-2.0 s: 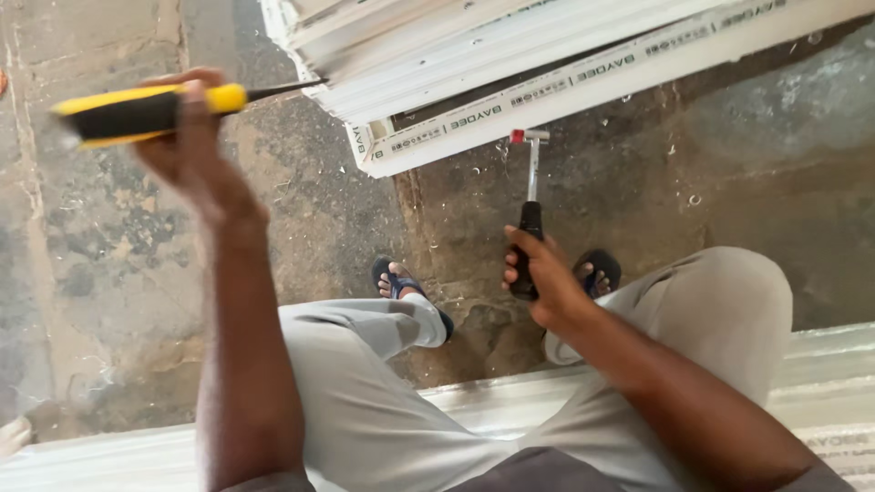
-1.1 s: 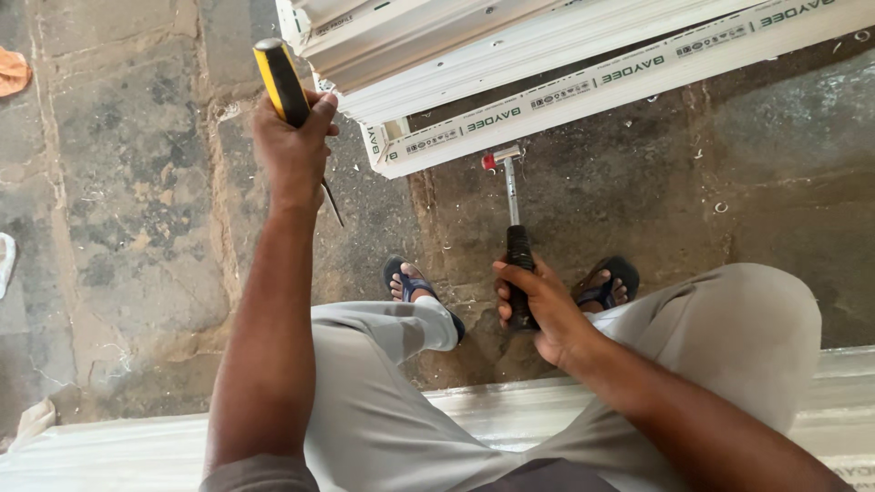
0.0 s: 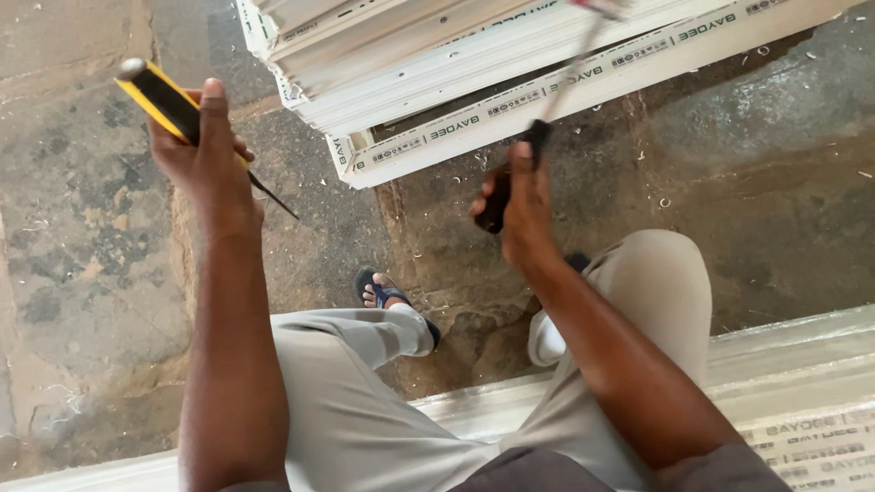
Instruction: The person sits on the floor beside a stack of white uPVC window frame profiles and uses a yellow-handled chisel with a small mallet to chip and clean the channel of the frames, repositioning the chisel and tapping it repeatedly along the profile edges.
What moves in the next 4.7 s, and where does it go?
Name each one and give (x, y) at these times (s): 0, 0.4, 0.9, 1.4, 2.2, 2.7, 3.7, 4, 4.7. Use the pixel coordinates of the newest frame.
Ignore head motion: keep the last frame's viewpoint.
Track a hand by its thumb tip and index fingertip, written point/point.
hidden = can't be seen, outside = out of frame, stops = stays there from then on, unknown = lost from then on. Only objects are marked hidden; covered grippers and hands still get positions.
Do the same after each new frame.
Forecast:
yellow and black handled chisel: (205, 137) (192, 145) (190, 148) (186, 149) (175, 134) (173, 137) (165, 103) (178, 91) (284, 29)
small red-tipped mallet with black grip: (545, 120) (551, 116) (509, 125) (511, 119) (457, 142) (461, 140) (444, 166) (450, 173) (501, 18)
left hand: (216, 87)/(207, 103) (181, 109)/(169, 105) (177, 111)/(167, 112) (172, 110)/(164, 111) (132, 110)/(132, 108) (129, 114)/(133, 113) (119, 104)/(110, 90) (151, 74)/(134, 64) (313, 9)/(271, 3)
right hand: (519, 146)/(512, 154) (518, 142)/(506, 155) (493, 151)/(488, 161) (493, 153)/(487, 158) (452, 178)/(453, 180) (449, 180)/(450, 181) (438, 202)/(442, 207) (446, 210)/(451, 215) (531, 128)/(546, 27)

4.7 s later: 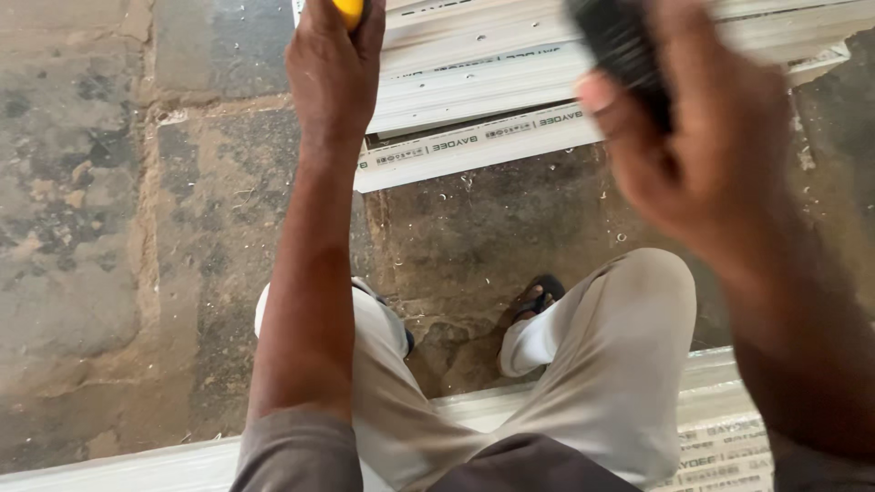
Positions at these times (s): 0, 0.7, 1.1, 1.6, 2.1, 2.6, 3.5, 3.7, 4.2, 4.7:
yellow and black handled chisel: (347, 11) (324, 14) (300, 37) (285, 42) (310, 25) (307, 22) (211, 115) (207, 127) (232, 138) (357, 203)
small red-tipped mallet with black grip: (602, 16) (466, 52) (595, 36) (483, 93) (641, 47) (422, 69) (476, 222) (472, 233) (444, 231) (447, 231)
left hand: outside (352, 6)/outside (327, 21)/outside (309, 26)/(271, 1) outside/(313, 13) (339, 21)/outside (181, 73)/(176, 92) (175, 101)/(170, 119) (210, 137)/(195, 138) (362, 239)/(377, 230)
right hand: (611, 103)/(630, 29) (498, 111)/(521, 78) (581, 105)/(597, 41) (508, 166)/(519, 122) (535, 103)/(567, 45) (462, 124)/(490, 90) (469, 238)/(469, 248) (467, 250)/(465, 261) (436, 247)/(437, 255) (439, 245)/(441, 256)

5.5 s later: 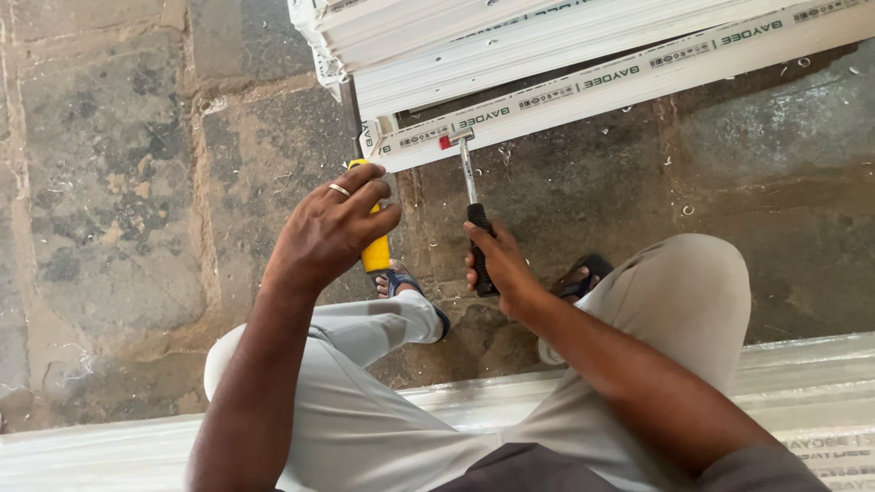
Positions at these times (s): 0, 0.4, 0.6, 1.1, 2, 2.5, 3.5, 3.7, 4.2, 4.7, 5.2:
yellow and black handled chisel: (364, 178) (354, 174) (353, 172) (367, 169) (351, 169) (353, 159) (354, 154) (331, 156) (200, 129) (314, 120) (326, 130)
small red-tipped mallet with black grip: (476, 209) (474, 210) (471, 212) (469, 216) (469, 216) (494, 300) (485, 293) (469, 308) (512, 300) (507, 293) (506, 295)
left hand: (375, 216)/(386, 212) (371, 212)/(379, 210) (371, 211)/(380, 208) (385, 206)/(393, 204) (369, 198)/(376, 200) (366, 190)/(373, 181) (369, 186)/(375, 180) (361, 160)/(354, 164) (207, 80)/(194, 92) (335, 77)/(319, 79) (337, 79)/(323, 86)
right hand: (468, 228)/(474, 236) (465, 228)/(472, 237) (463, 231)/(469, 240) (461, 234)/(468, 242) (462, 236)/(467, 242) (546, 274)/(521, 266) (534, 271)/(520, 259) (507, 306)/(501, 287) (541, 308)/(537, 297) (532, 301)/(531, 291) (530, 304)/(530, 292)

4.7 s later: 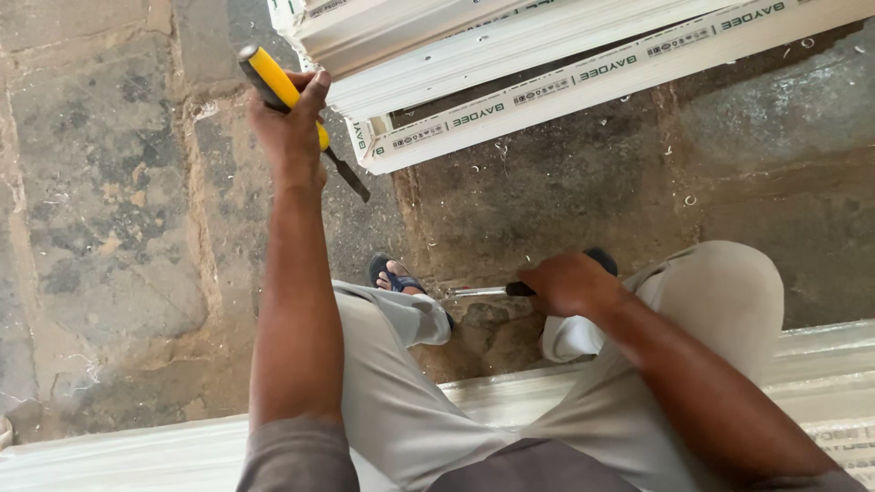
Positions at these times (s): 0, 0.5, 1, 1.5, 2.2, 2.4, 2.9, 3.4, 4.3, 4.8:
yellow and black handled chisel: (305, 123) (318, 133) (296, 112) (310, 119) (305, 128) (314, 125) (321, 108) (355, 100) (299, 118) (300, 121)
left hand: (325, 77)/(308, 80) (327, 79)/(313, 87) (315, 66)/(294, 68) (322, 70)/(303, 80) (322, 80)/(307, 68) (329, 77)/(317, 71) (352, 94)/(332, 80) (376, 91)/(353, 95) (322, 76)/(302, 69) (311, 60)/(296, 71)

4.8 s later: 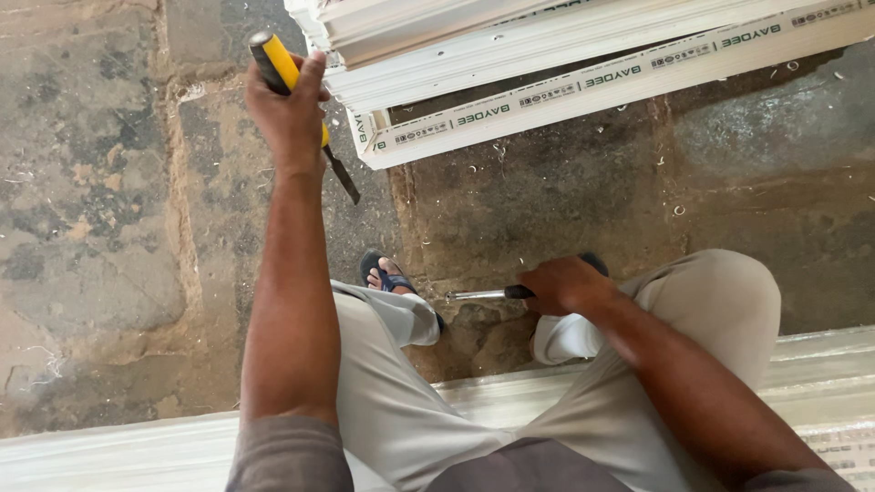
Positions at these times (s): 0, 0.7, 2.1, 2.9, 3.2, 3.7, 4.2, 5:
yellow and black handled chisel: (305, 116) (326, 123) (224, 141) (182, 103) (180, 95) (216, 128) (252, 128) (247, 123)
left hand: (320, 54)/(304, 64) (340, 92)/(328, 73) (175, 109)/(162, 92) (115, 118)/(42, 107) (120, 113)/(66, 100) (183, 153)/(123, 169) (251, 158)/(195, 182) (242, 157)/(180, 180)

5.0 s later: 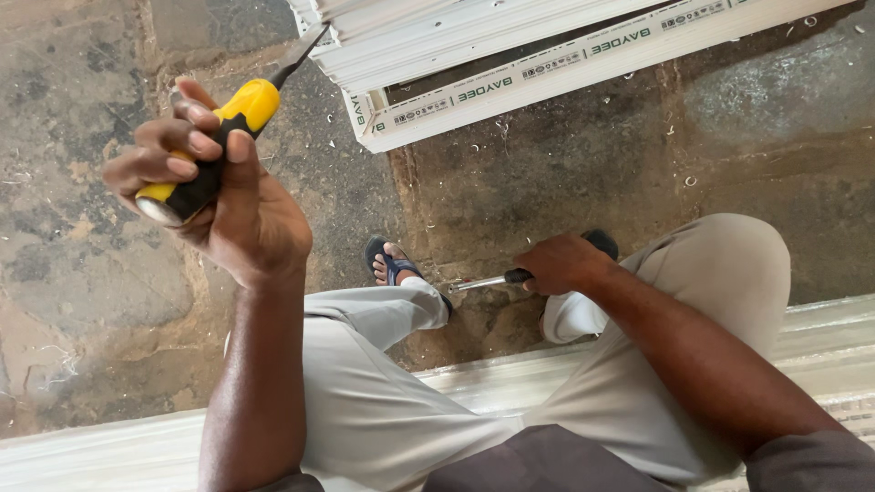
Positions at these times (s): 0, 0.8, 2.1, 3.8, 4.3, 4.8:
yellow and black handled chisel: (243, 113) (259, 104) (243, 46) hidden hidden (296, 68)
small red-tipped mallet with black grip: (507, 277) (501, 251) (394, 169) (507, 173) (495, 172) (491, 193)
left hand: (240, 150)/(178, 178) (287, 112)/(223, 116) (295, 30)/(256, 27) unknown
right hand: (528, 289)/(532, 275) (530, 265)/(530, 250) (491, 241)/(427, 196) (493, 196)/(500, 198) (480, 192)/(492, 206) (493, 211)/(498, 207)

